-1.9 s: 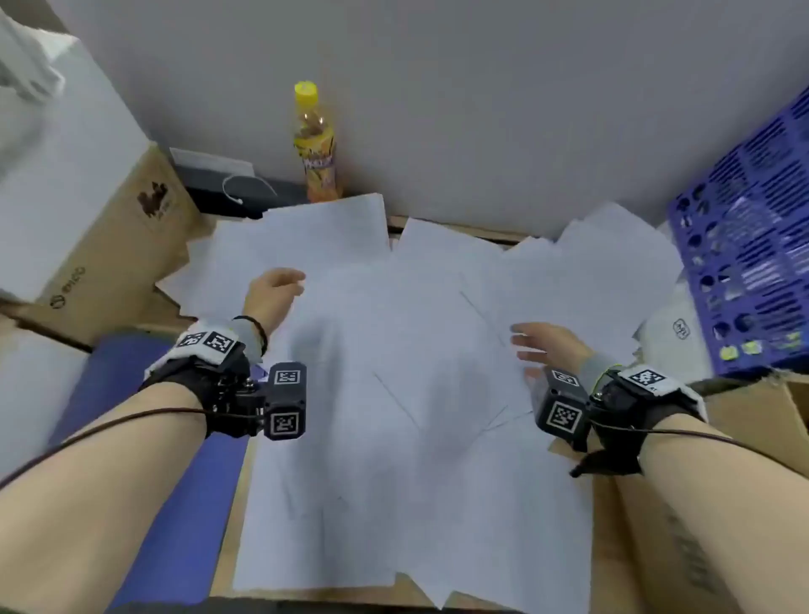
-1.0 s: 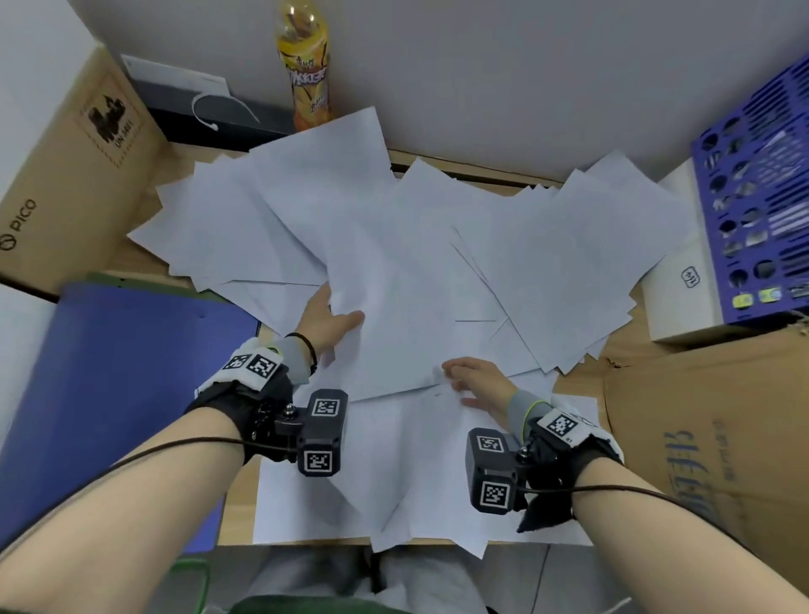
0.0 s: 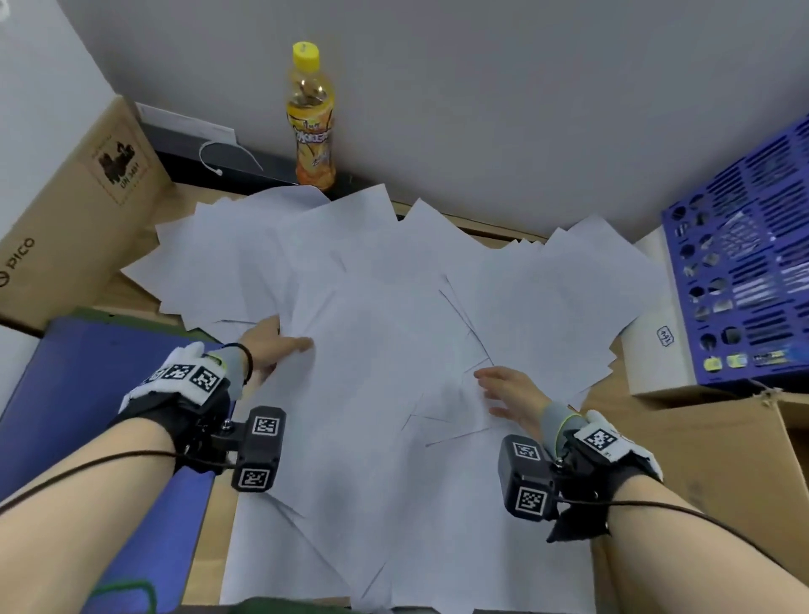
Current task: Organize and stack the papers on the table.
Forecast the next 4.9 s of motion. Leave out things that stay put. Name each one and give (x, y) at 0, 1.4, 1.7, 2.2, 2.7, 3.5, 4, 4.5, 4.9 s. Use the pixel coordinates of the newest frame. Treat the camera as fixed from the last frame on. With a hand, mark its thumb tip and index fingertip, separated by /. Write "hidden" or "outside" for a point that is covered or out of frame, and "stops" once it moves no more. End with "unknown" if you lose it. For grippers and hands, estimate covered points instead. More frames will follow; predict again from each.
stack of white papers: (367, 380) (355, 405) (358, 408) (351, 412) (325, 392) (357, 405) (350, 351) (257, 333) (234, 392)
left hand: (312, 342)/(294, 340) (330, 310)/(307, 312) (343, 314)/(312, 317) (339, 377)/(324, 348) (289, 335)/(291, 339) (329, 352)/(315, 337) (314, 320)/(314, 306) (173, 313)/(167, 289) (161, 383)/(160, 367)
right hand: (479, 382)/(471, 378) (437, 339)/(431, 337) (429, 354)/(424, 345) (434, 355)/(440, 334) (435, 365)/(452, 339) (432, 347)/(426, 342) (443, 348)/(437, 342) (421, 306)/(449, 276) (337, 292)/(312, 319)

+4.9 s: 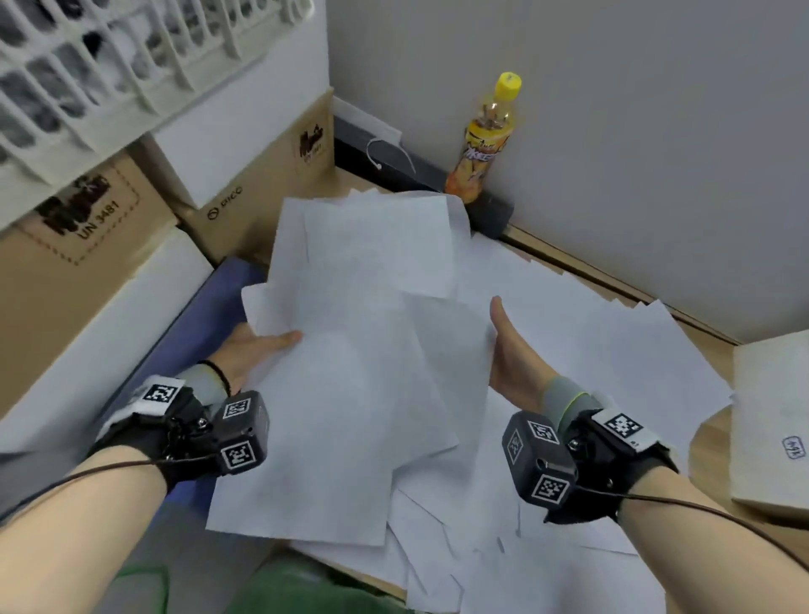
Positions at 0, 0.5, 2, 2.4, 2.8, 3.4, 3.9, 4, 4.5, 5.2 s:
stack of white papers: (360, 361) (358, 392) hidden hidden (387, 337) (410, 295) (431, 224) (446, 199) (449, 199) (420, 275)
left hand: (301, 333)/(298, 319) (308, 337)/(309, 335) unknown
right hand: (487, 300)/(445, 317) (458, 389)/(440, 370) (419, 329)/(404, 329) (394, 342)/(394, 354) (452, 302)/(438, 314) (520, 265)/(481, 262) (497, 274)/(500, 251) (479, 301)/(481, 281) (484, 298)/(485, 276) (479, 309)/(475, 289)

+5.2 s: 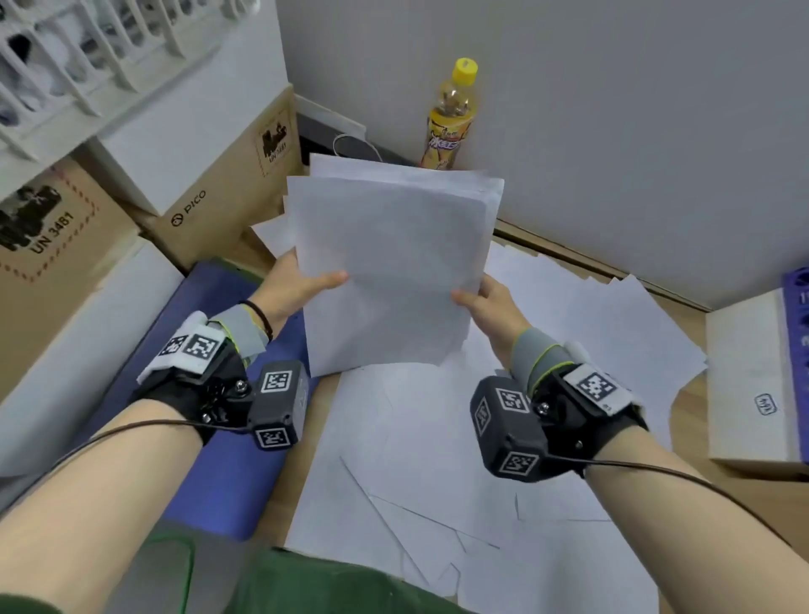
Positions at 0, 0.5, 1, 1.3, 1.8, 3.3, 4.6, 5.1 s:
stack of white papers: (392, 266) (397, 295) (422, 337) (426, 379) (457, 356) (522, 386) (512, 297) (617, 263)
left hand: (354, 271)/(337, 240) (356, 284)/(353, 270) (383, 330)/(385, 313) (395, 362)/(400, 347) (420, 339)/(417, 330) (500, 351)/(495, 343) (450, 322)/(455, 311) (438, 295)/(429, 251)
right hand: (452, 295)/(448, 276) (448, 314)/(456, 297) (484, 338)/(482, 324) (485, 381)/(484, 355) (559, 405)/(555, 392) (578, 389)/(573, 387) (549, 353)/(549, 335) (618, 339)/(624, 319)

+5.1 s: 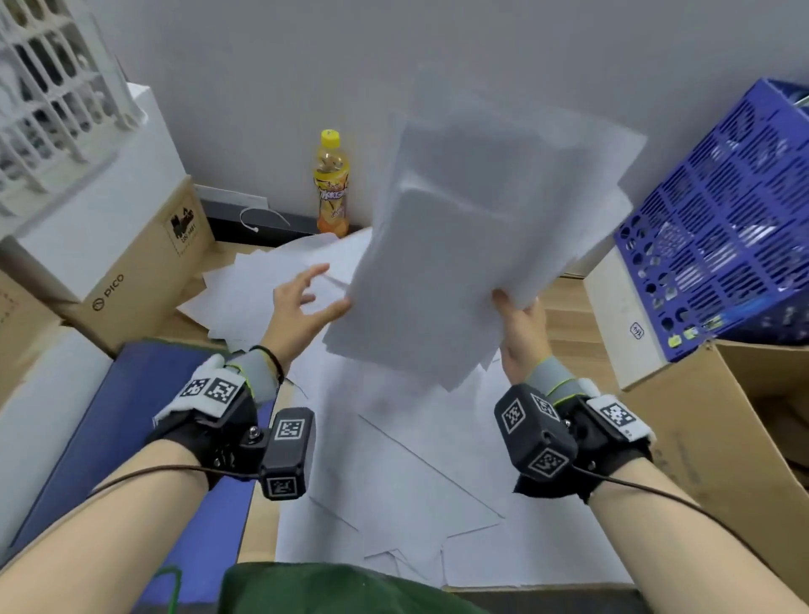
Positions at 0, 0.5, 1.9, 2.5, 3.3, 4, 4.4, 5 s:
stack of white papers: (468, 241) (513, 291) (487, 325) (477, 295) (454, 335) (449, 321) (449, 309) (425, 367)
left hand: (347, 302)/(332, 270) (349, 366)/(339, 365) (549, 253)/(535, 217) (430, 338)/(423, 316) (411, 326)/(402, 291) (404, 319)/(395, 289) (400, 304)/(408, 292) (396, 313)/(392, 315)
right hand: (489, 296)/(488, 280) (532, 334)/(532, 325) (526, 350)/(517, 341) (529, 327)/(519, 313) (518, 323)/(520, 305) (504, 325)/(503, 299) (502, 295)/(491, 285) (457, 327)/(455, 332)

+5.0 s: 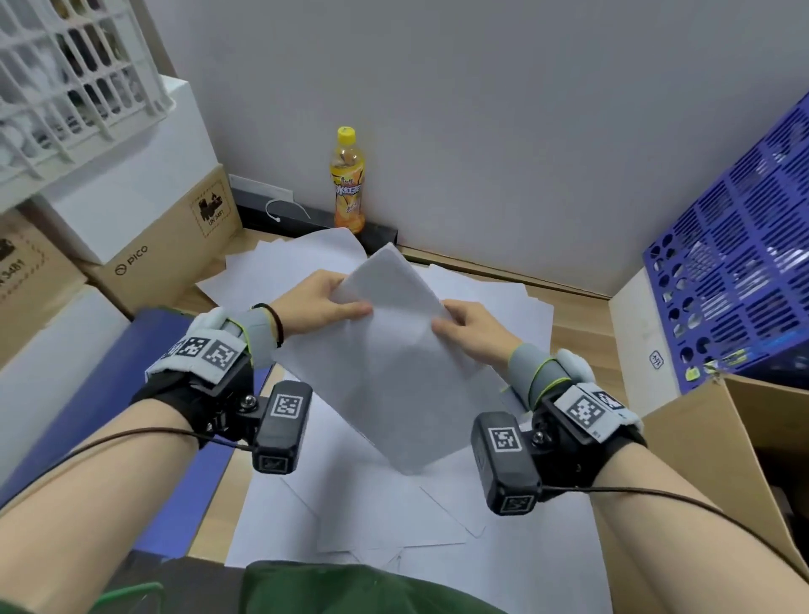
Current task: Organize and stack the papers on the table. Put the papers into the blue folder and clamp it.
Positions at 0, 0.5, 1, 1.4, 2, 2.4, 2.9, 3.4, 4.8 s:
stack of white papers: (394, 361) (368, 313) (396, 362) (391, 332) (382, 284) (346, 318) (344, 309) (310, 319) (262, 366)
blue folder: (158, 405) (158, 405) (158, 405) (158, 405) (158, 405) (158, 405) (158, 405) (158, 405) (158, 357)
left hand: (371, 303)/(367, 305) (295, 283)/(290, 290) (330, 348)/(335, 337) (314, 327)/(329, 308) (336, 314)/(340, 320) (308, 335)/(308, 337) (295, 319)/(294, 297) (257, 317)/(265, 304) (130, 350)/(142, 345)
right hand: (433, 325)/(429, 329) (448, 334)/(447, 316) (472, 386)/(467, 377) (459, 359)/(463, 347) (421, 344)/(413, 347) (404, 357)/(398, 360) (390, 337)/(385, 324) (348, 316)/(349, 312) (307, 353)/(308, 356)

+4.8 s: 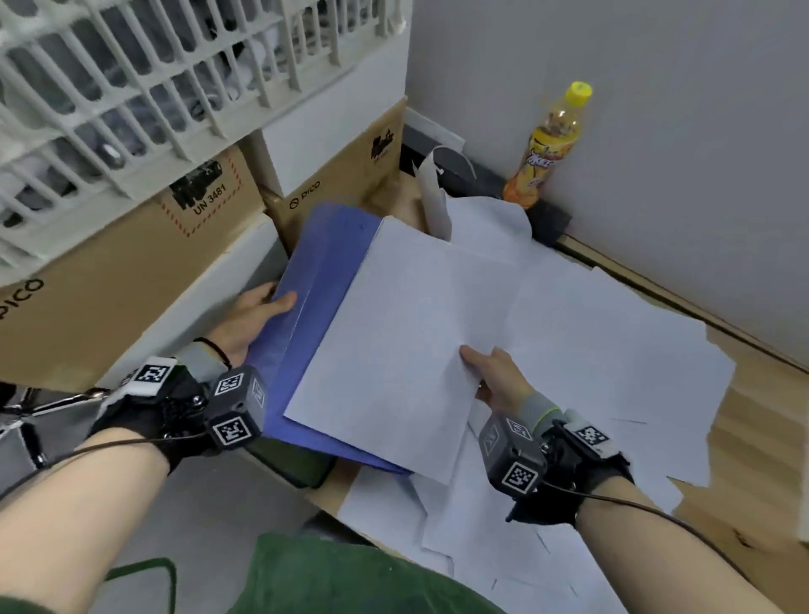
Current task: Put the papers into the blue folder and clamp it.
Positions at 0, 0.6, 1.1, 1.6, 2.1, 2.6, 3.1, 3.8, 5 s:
stack of white papers: (404, 344) (606, 407) (516, 312) (424, 345) (512, 445) (611, 416) (651, 346) (566, 415) (541, 405)
blue folder: (316, 310) (522, 349) (524, 361) (527, 377) (471, 348) (510, 356) stops
left hand: (295, 297)/(303, 293) (508, 336)/(506, 326) unknown
right hand: (455, 348)/(452, 347) (671, 433)/(671, 422) (583, 309)/(572, 296) (487, 344)/(482, 340) (566, 454)/(558, 449) (659, 444)/(651, 443) (684, 420)/(684, 386) (626, 445)/(615, 427) (597, 434)/(586, 419)

